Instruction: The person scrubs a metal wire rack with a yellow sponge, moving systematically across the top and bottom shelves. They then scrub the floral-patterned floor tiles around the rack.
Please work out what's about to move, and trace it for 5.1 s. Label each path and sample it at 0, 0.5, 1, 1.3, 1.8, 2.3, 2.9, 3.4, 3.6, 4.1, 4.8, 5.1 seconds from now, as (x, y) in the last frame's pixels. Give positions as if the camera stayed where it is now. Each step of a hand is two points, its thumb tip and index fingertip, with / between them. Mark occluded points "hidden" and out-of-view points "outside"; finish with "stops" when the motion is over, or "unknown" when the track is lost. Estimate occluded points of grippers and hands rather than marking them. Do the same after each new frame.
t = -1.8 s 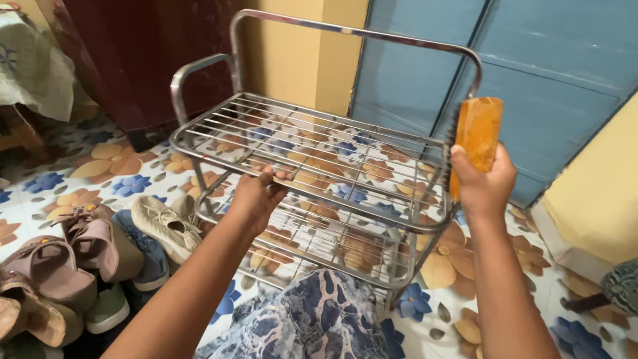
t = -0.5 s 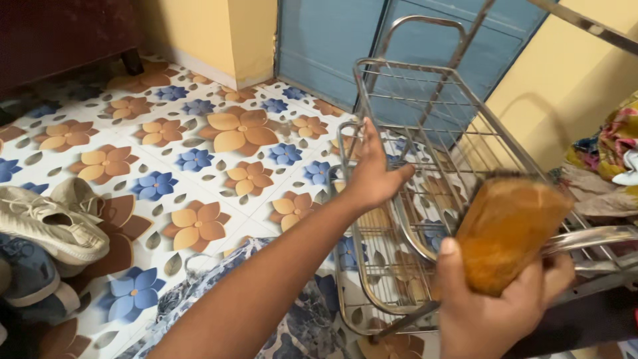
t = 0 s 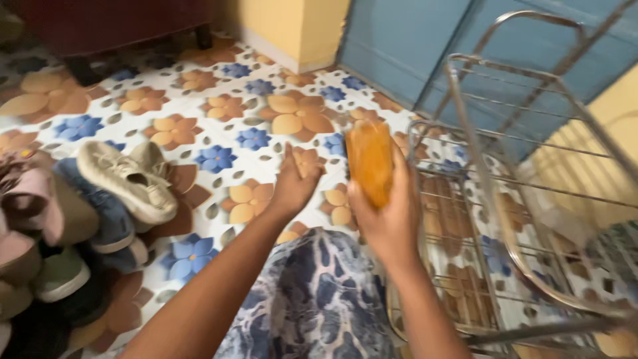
orange scrub brush: (370, 162) (258, 211) (269, 125) (202, 197) (253, 138) (272, 183) (271, 222) (277, 179) (283, 181) (231, 177) (235, 157) (219, 179)
left hand: (322, 166)/(285, 142) (233, 202)/(217, 189) (197, 187)/(190, 174) (187, 187)/(171, 175) (207, 186)/(190, 172) (220, 189)/(208, 176) (221, 191)/(212, 181) (196, 215)/(194, 207) (197, 209)/(206, 219) (196, 196)/(195, 193) (237, 244)/(203, 203) (219, 235)/(174, 209)
right hand: (351, 183)/(385, 151) (270, 224)/(258, 200) (265, 139)/(274, 126) (215, 198)/(215, 189) (249, 150)/(254, 135) (274, 194)/(275, 175) (278, 230)/(276, 214) (283, 188)/(284, 185) (285, 197)/(289, 172) (236, 180)/(237, 179) (243, 174)/(239, 151) (236, 190)/(220, 172)

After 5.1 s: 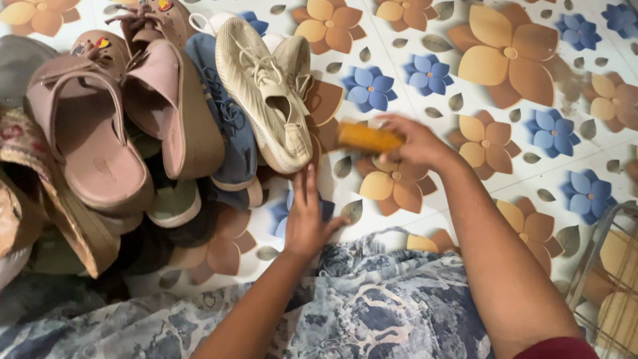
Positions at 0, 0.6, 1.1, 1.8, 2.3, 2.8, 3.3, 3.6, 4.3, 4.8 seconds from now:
orange scrub brush: (369, 139) (401, 101) (336, 97) (347, 90) (458, 37) (457, 77) (391, 112) (452, 90) (514, 120) (487, 198)
beige knit sneaker: (263, 96) (269, 93) (275, 104) stops
left hand: (349, 220)/(310, 162) (362, 169)/(346, 142) (369, 156)/(348, 127) (365, 157)/(353, 131) (373, 158)/(359, 133) (373, 160)/(360, 135) (373, 165)/(363, 140) (374, 167)/(364, 142) (375, 166)/(362, 143) (382, 180)/(377, 160)
right hand: (385, 163)/(374, 129) (403, 132)/(406, 112) (353, 119)/(344, 93) (368, 109)/(353, 86) (447, 57)/(463, 35) (461, 105)/(461, 95) (409, 129)/(412, 115) (458, 124)/(465, 100) (510, 146)/(527, 132) (499, 224)/(497, 188)

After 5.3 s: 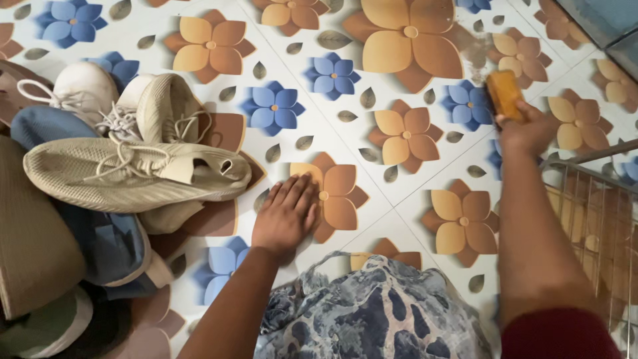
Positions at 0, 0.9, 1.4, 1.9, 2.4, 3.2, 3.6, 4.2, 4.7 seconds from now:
orange scrub brush: (505, 98) (466, 51) (386, 70) (329, 140) (488, 108) (354, 56) (465, 27) outside (261, 20)
left hand: (312, 209)/(311, 183) (311, 206)/(309, 186) (310, 206)/(309, 183) (297, 195)/(289, 174) (300, 194)/(288, 170) (299, 196)/(287, 170) (295, 189)/(284, 163) (299, 176)/(288, 152) (288, 91)/(264, 63)
right hand: (496, 122)/(511, 106) (467, 83)/(477, 84) (395, 93)/(414, 84) (348, 157)/(345, 132) (475, 134)/(510, 126) (365, 81)/(377, 68) (460, 47)/(480, 43) (376, 3)/(399, 7) (290, 43)/(284, 31)

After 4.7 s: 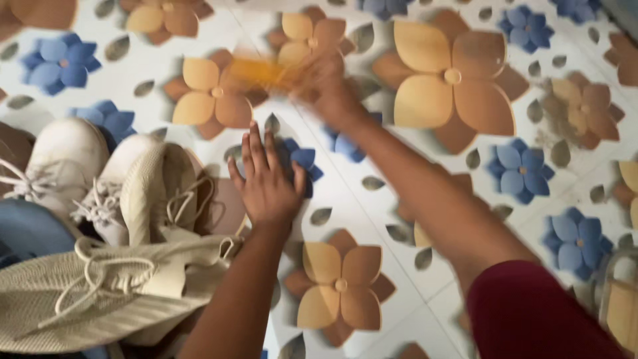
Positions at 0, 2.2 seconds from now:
orange scrub brush: (261, 72) (419, 143)
left hand: (294, 163)/(264, 130) (411, 242)/(376, 143)
right hand: (296, 95)/(289, 84) (485, 150)/(477, 143)

